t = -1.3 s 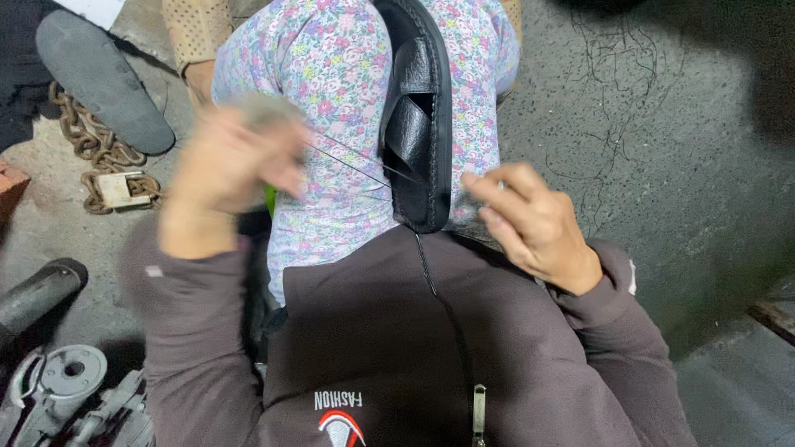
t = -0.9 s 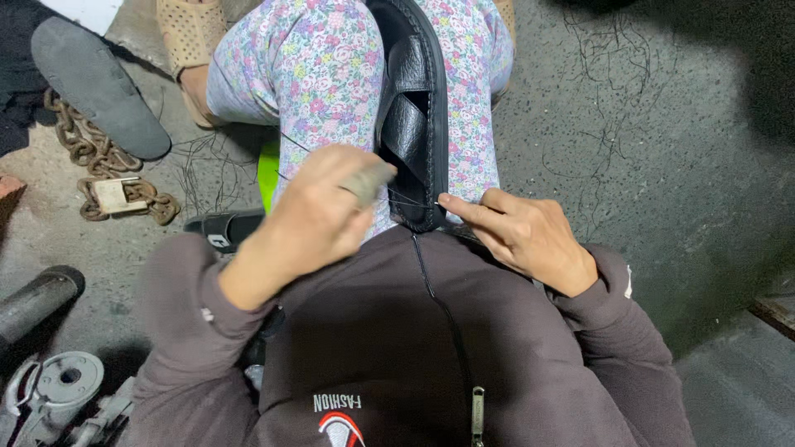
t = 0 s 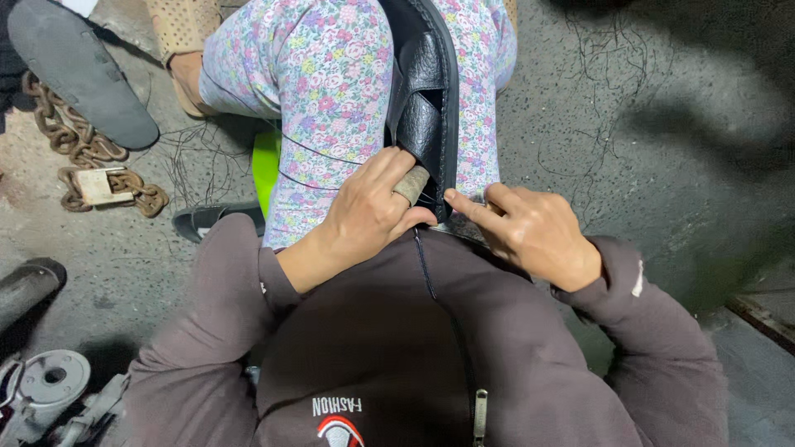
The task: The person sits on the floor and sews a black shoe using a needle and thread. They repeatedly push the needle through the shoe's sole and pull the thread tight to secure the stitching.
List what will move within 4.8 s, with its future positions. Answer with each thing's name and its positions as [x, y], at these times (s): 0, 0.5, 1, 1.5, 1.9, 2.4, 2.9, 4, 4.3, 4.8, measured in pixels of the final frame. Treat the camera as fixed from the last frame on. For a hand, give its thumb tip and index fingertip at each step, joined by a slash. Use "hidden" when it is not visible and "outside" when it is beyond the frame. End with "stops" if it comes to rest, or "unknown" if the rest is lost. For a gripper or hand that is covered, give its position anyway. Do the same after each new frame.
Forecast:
black leather sandal: [424, 107] [423, 105] [429, 118] [442, 143] [427, 132] [425, 131] [423, 129] [425, 135] [420, 124] [419, 121]
wooden-handled sewing awl: [470, 202] [461, 201] [454, 215] [455, 233] [456, 228] [474, 234] [487, 254] [498, 236] [498, 268] [488, 255]
black thread: [323, 154] [320, 152] [299, 190] [341, 215] [319, 201] [319, 207] [317, 203] [462, 239] [458, 248] [465, 249]
left hand: [438, 214]/[421, 176] [438, 210]/[417, 173] [397, 221]/[380, 223] [424, 268]/[431, 267] [417, 234]/[417, 215] [431, 226]/[420, 197] [417, 216]/[410, 195] [437, 253]/[418, 206] [434, 242]/[405, 201] [437, 240]/[408, 191]
right hand: [483, 213]/[452, 197] [467, 205]/[439, 196] [465, 225]/[442, 216] [461, 240]/[441, 229] [458, 239]/[435, 225] [478, 248]/[445, 228] [496, 264]/[471, 243] [483, 244]/[484, 220] [477, 260]/[480, 242] [472, 253]/[474, 219]

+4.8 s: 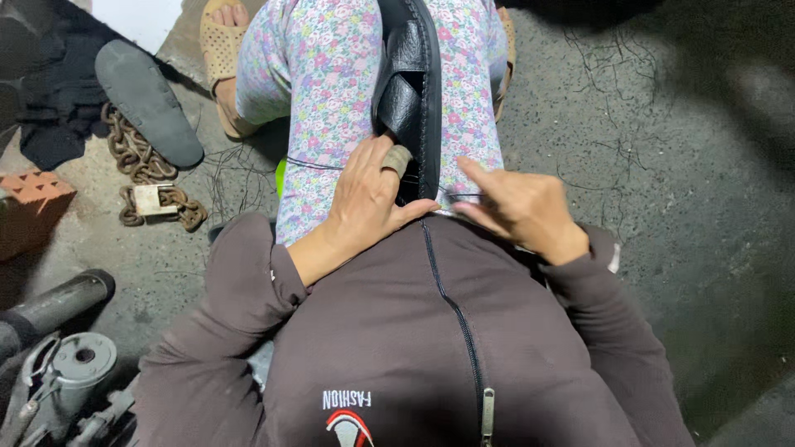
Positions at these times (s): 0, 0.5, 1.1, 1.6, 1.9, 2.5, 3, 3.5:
black leather sandal: [409, 89] [409, 89] [407, 90] [408, 90] [411, 91] [412, 94] [407, 95] [384, 102]
wooden-handled sewing awl: [478, 200] [494, 187] [506, 189] [516, 191] [477, 201] [488, 192] [499, 180] [436, 178]
black thread: [455, 195] [452, 193] [497, 203] [455, 182] [315, 166] [312, 178] [312, 181] [326, 161]
left hand: [435, 205]/[404, 158] [435, 204]/[401, 164] [438, 202]/[392, 172] [431, 211]/[403, 169] [436, 207]/[394, 183] [413, 199]/[408, 189] [414, 200]/[421, 192] [93, 57]/[98, 57]
right hand: [463, 201]/[459, 162] [466, 209]/[471, 148] [639, 241]/[649, 244] [491, 194]/[496, 168] [455, 200]/[446, 195] [453, 205]/[446, 195] [459, 191]/[452, 170] [408, 191]/[411, 168]

